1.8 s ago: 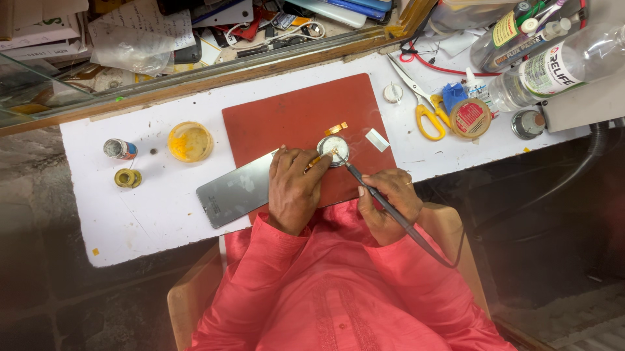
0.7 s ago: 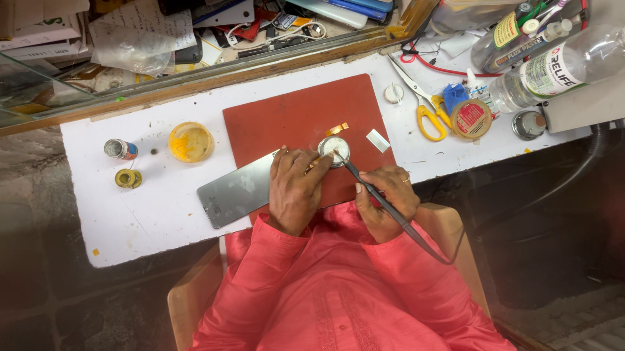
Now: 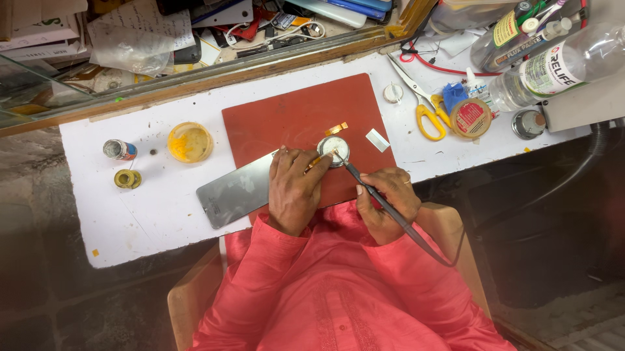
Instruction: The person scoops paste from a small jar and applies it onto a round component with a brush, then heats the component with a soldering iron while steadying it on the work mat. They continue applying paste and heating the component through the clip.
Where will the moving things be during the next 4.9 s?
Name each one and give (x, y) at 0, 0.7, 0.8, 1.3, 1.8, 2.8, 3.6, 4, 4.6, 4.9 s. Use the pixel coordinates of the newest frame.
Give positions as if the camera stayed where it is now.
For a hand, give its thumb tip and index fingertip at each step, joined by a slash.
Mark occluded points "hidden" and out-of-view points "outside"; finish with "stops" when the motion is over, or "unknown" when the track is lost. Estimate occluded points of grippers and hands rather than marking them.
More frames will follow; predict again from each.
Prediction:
black corded soldering iron: (382, 201) (385, 202) (384, 202) (383, 200) (397, 197) (347, 186) (434, 187) (424, 188) (375, 211) (368, 210)
right hand: (359, 185)/(365, 176) (360, 186)/(367, 178) (360, 185)/(367, 177) (359, 182)/(366, 175) (380, 184)/(386, 171) (337, 177)/(334, 163) (423, 174)/(434, 158) (411, 176)/(419, 162) (359, 196)/(362, 182) (352, 192)/(356, 180)

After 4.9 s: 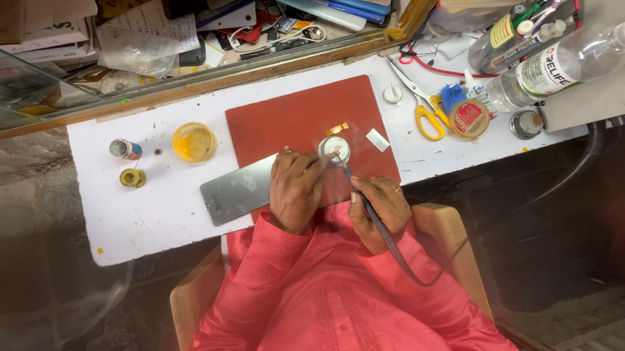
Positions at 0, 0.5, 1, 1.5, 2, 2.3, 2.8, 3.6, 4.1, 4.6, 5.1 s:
black corded soldering iron: (369, 208) (368, 205) (374, 209) (369, 206) (392, 193) (385, 201) (417, 200) (383, 209) (374, 207) stops
right hand: (352, 190)/(357, 178) (353, 188)/(356, 175) (356, 192)/(358, 179) (352, 188)/(355, 176) (375, 170)/(377, 158) (372, 184)/(374, 170) (420, 189)/(403, 185) (362, 193)/(369, 179) (357, 190)/(363, 176) stops

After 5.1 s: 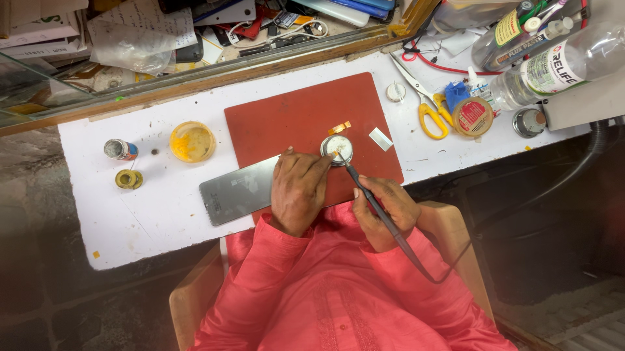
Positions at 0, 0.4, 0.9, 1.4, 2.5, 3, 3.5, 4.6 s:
black corded soldering iron: (377, 208) (375, 207) (373, 207) (370, 208) (372, 207) (371, 207) (394, 200) (383, 209)
right hand: (359, 188)/(365, 176) (357, 188)/(363, 176) (355, 188)/(361, 174) (353, 190)/(358, 176) (355, 190)/(361, 178) (354, 188)/(358, 176) (376, 179)/(383, 166) (362, 193)/(368, 182)

